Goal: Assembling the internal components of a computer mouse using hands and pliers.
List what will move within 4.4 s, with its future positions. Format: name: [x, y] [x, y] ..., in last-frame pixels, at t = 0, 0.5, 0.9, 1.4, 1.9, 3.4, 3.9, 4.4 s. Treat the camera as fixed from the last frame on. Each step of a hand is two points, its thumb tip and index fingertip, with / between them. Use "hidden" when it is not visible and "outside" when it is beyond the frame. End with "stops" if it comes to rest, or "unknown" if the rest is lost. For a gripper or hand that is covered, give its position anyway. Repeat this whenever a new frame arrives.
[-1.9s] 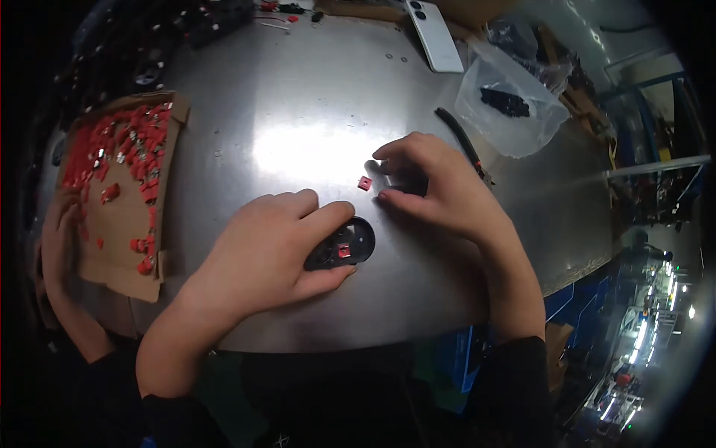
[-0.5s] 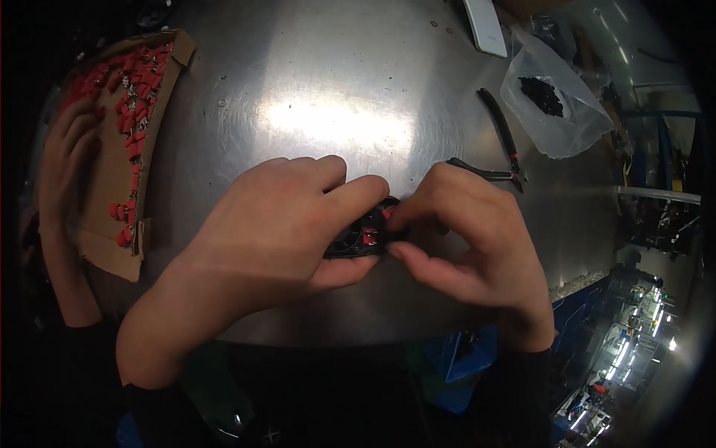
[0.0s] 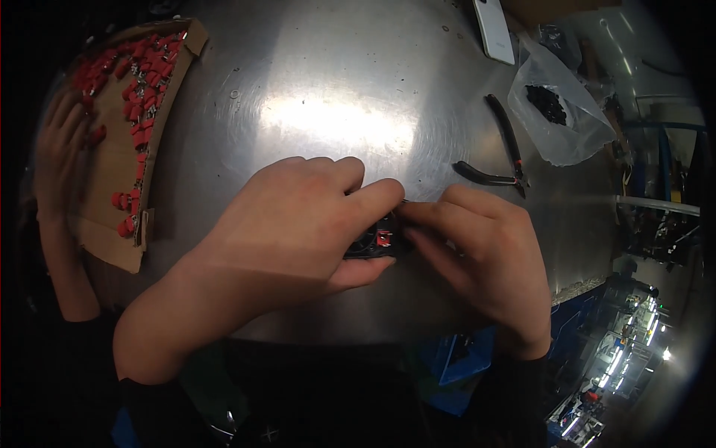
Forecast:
black mouse shell: [374, 236] [373, 236] [377, 231] [378, 232] [375, 235] [379, 230] [375, 226] [388, 231]
small red switch cap: [406, 189] [415, 171] [421, 158] [418, 163] [387, 240] [380, 237] [376, 233] [387, 238]
black-handled cutting pliers: [503, 160] [503, 160] [503, 160] [503, 160] [503, 160] [503, 160] [503, 160] [498, 254]
left hand: [365, 257]/[383, 195] [368, 257]/[371, 205] [363, 259]/[381, 198] [361, 260]/[380, 198] [364, 259]/[381, 199] [363, 258]/[375, 200] [366, 254]/[377, 195] [373, 255]/[381, 203]
right hand: [418, 238]/[408, 218] [413, 232]/[418, 219] [433, 164]/[435, 151] [428, 175]/[436, 159] [403, 253]/[404, 234] [461, 217]/[456, 179] [465, 167]/[487, 100] [639, 357]/[626, 288]

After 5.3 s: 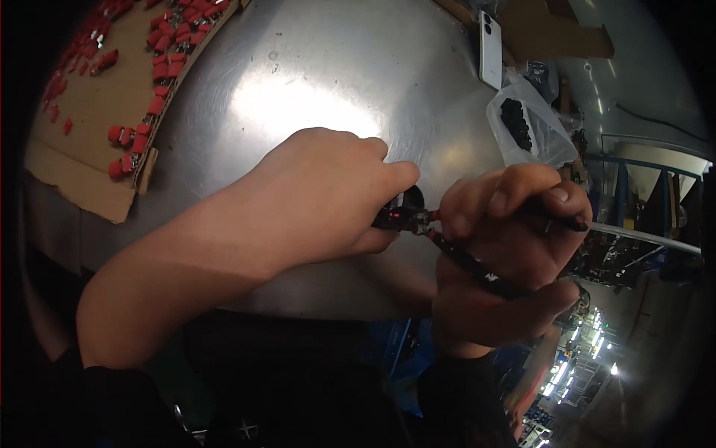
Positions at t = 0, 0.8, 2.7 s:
left hand: [378, 229]/[386, 190] [379, 229]/[382, 193] [284, 87]/[285, 67]
right hand: [578, 349]/[556, 197] [585, 335]/[556, 180] [515, 198]/[500, 147]

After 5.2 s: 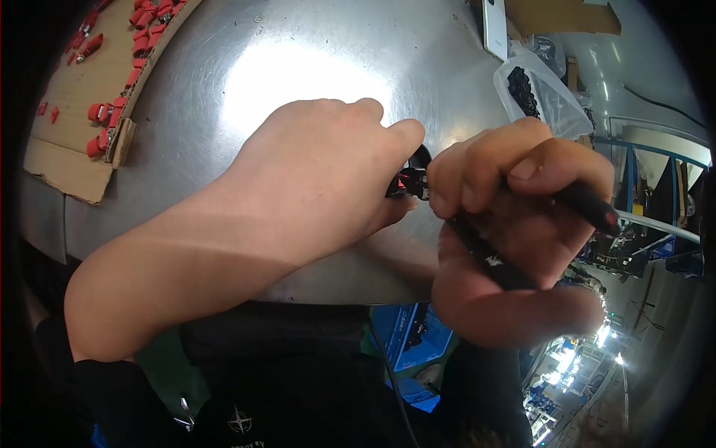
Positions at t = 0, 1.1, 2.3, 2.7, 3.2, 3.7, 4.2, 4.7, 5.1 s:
black mouse shell: [407, 174] [411, 196] [411, 192] [410, 192] [411, 194] [410, 193] [409, 199] [415, 207] [414, 220]
small red switch cap: [401, 183] hidden [403, 199] [403, 195] [403, 201] [402, 200] [402, 203] [404, 212] [407, 221]
black-handled cutting pliers: [475, 224] [419, 189] [492, 217] [484, 210] [486, 216] [480, 214] [423, 198] [418, 200] [494, 207]
left hand: [382, 196]/[392, 154] [373, 199]/[380, 172] [376, 217]/[392, 168] [376, 216]/[393, 168] [374, 217]/[389, 171] [371, 214]/[388, 173] [365, 212]/[391, 172] [378, 205]/[380, 186] [381, 224]/[389, 194]
right hand: [596, 368]/[532, 163] [526, 301]/[515, 288] [616, 308]/[556, 167] [612, 337]/[555, 166] [619, 353]/[567, 172] [576, 358]/[519, 190] [591, 316]/[515, 275] [535, 316]/[514, 297] [636, 314]/[630, 272]

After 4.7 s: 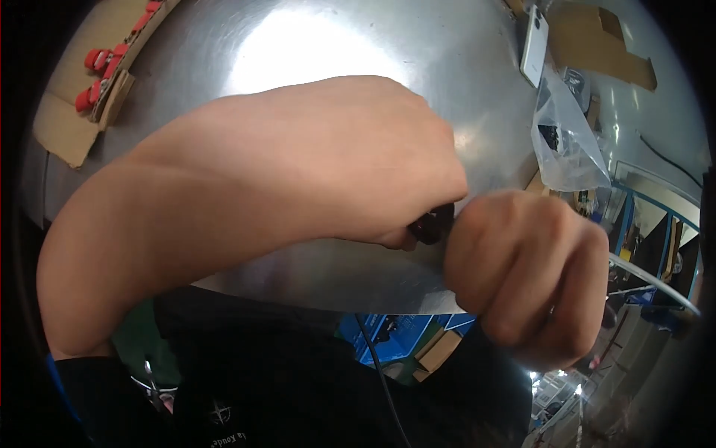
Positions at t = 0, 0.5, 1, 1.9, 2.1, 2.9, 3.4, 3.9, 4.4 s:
black mouse shell: [430, 223] [425, 236] [420, 223] [424, 234] [427, 237] [406, 210] [389, 127] [413, 173] [419, 215]
small red switch cap: [417, 226] [417, 234] [416, 228] hidden hidden [405, 220] [408, 202] [411, 185] [416, 221]
black-handled cutting pliers: [445, 225] [521, 250] [531, 305] [446, 252] [444, 248] [548, 276] [511, 185] [573, 267] [523, 269]
left hand: [391, 212]/[397, 192] [389, 232]/[403, 202] [387, 236]/[415, 193] [394, 225]/[394, 203] [392, 222]/[392, 202] [385, 237]/[422, 188] [385, 159]/[418, 116] [402, 199]/[436, 141] [390, 245]/[436, 172]
right hand: [541, 370]/[520, 344] [625, 380]/[630, 342] [586, 405]/[573, 298] [527, 361]/[517, 346] [505, 381]/[505, 363] [536, 252]/[583, 218] [487, 178]/[552, 154] [570, 330]/[585, 193] [578, 378]/[596, 238]

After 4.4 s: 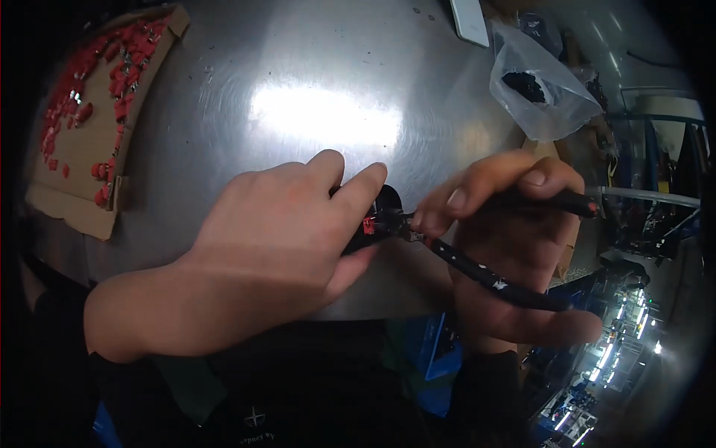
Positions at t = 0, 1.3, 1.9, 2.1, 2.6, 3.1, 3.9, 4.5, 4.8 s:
black mouse shell: [369, 218] [380, 213] [385, 209] [386, 214] [384, 213] [382, 217] [379, 222] [376, 226] [369, 219]
black-handled cutting pliers: [459, 241] [431, 271] [443, 290] [448, 301] [385, 250] [445, 261] [394, 243] [495, 232] [509, 214]
left hand: [352, 253]/[372, 174] [357, 247]/[370, 170] [344, 247]/[378, 169] [356, 252]/[377, 169] [358, 246]/[375, 174] [357, 250]/[378, 175] [360, 249]/[384, 176] [362, 246]/[390, 181] [352, 244]/[390, 173]
right hand: [594, 362]/[543, 170] [525, 419]/[526, 250] [523, 426]/[507, 302] [523, 414]/[494, 313] [476, 428]/[457, 337] [576, 384]/[541, 227] [554, 389]/[486, 300] [607, 330]/[587, 174] [595, 283]/[548, 132]

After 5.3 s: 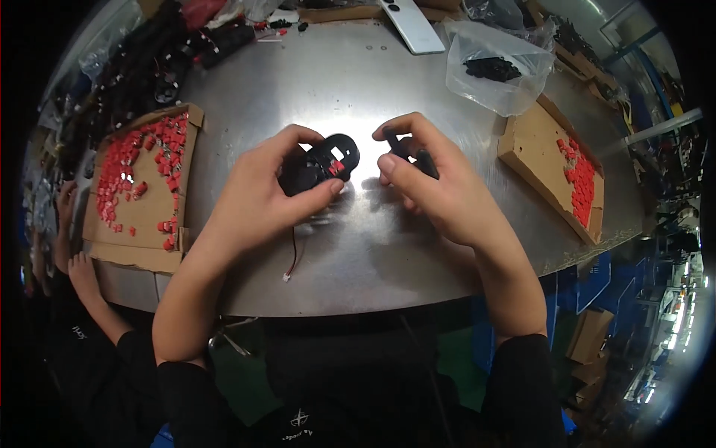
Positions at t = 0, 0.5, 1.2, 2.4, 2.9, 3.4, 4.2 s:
black mouse shell: [319, 165] [368, 226] [369, 224] hidden hidden [370, 230] [383, 236]
small red switch cap: [336, 168] [371, 227] [372, 227] hidden hidden [375, 236] [383, 244]
black-handled cutting pliers: [408, 155] [413, 219] [403, 217] [362, 241] [343, 213] [446, 168] [407, 252]
left hand: [336, 194]/[321, 151] [375, 246]/[369, 193] [361, 248]/[364, 201] [373, 229]/[367, 216] [254, 233]/[258, 245] [368, 249]/[377, 203] [377, 268]/[379, 209]
right hand: [386, 158]/[383, 135] [552, 282]/[450, 144] [571, 290]/[426, 116] [318, 329]/[300, 319] [406, 264]/[370, 297] [535, 207]/[397, 119] [482, 319]/[443, 211]

